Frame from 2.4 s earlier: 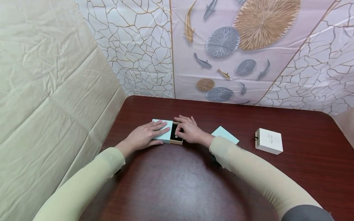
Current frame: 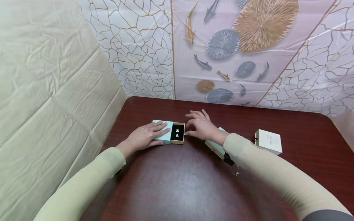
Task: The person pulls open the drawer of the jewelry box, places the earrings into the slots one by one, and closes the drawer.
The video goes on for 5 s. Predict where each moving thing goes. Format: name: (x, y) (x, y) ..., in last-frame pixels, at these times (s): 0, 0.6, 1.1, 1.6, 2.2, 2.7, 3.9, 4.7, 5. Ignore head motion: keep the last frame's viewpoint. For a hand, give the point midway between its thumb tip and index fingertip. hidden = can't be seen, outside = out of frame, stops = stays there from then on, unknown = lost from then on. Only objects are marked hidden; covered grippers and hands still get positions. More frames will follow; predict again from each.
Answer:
right hand: (190, 131) (190, 134) (190, 134) (189, 134) (186, 135) (183, 135) (178, 134) (180, 134) (187, 134)

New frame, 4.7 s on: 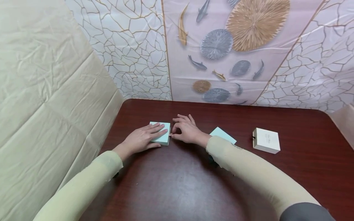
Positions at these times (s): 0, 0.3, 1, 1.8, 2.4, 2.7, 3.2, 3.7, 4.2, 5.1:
mint green jewelry box: (222, 136) (222, 136) (222, 136) (219, 142) (218, 142) (218, 140) (216, 137) stops
left hand: (168, 137) (168, 137) (173, 139) (178, 150) (180, 156) (182, 158) (186, 162) stops
right hand: (177, 135) (184, 135) (205, 135) (215, 145) (216, 145) (216, 143) (213, 142) (215, 140) (208, 137) (206, 138)

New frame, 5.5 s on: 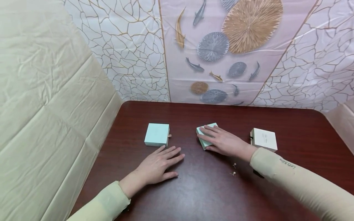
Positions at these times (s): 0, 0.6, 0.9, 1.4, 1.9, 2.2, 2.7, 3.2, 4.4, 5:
mint green jewelry box: (209, 135) (208, 134) (208, 134) (207, 134) (204, 136) (201, 137) (198, 137) stops
right hand: (205, 142) (207, 138) (206, 138) (205, 139) (205, 142) (204, 143) (202, 144) (200, 144) (217, 133) (218, 134)

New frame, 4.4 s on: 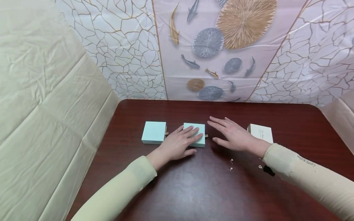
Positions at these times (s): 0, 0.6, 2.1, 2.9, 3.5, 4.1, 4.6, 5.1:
right hand: (214, 130) (215, 131) (212, 134) (210, 136) (210, 137) (212, 137) (213, 136) (215, 137)

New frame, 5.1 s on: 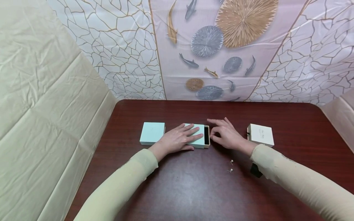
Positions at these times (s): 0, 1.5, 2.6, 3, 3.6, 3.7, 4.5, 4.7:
right hand: (215, 137) (221, 138) (227, 137) (230, 141) (234, 152) (235, 154) (235, 160) (234, 160)

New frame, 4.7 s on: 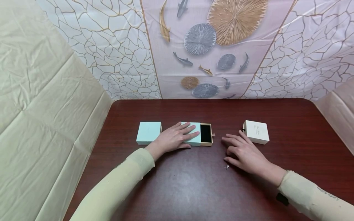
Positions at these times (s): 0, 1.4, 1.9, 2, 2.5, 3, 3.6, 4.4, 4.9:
small stud earring: hidden (230, 153) (230, 150) (230, 149) (229, 147) (228, 147) (230, 152) (229, 151) (226, 146)
right hand: (230, 157) (234, 152) (234, 149) (234, 148) (234, 146) (232, 147) (233, 150) (232, 151) (229, 146)

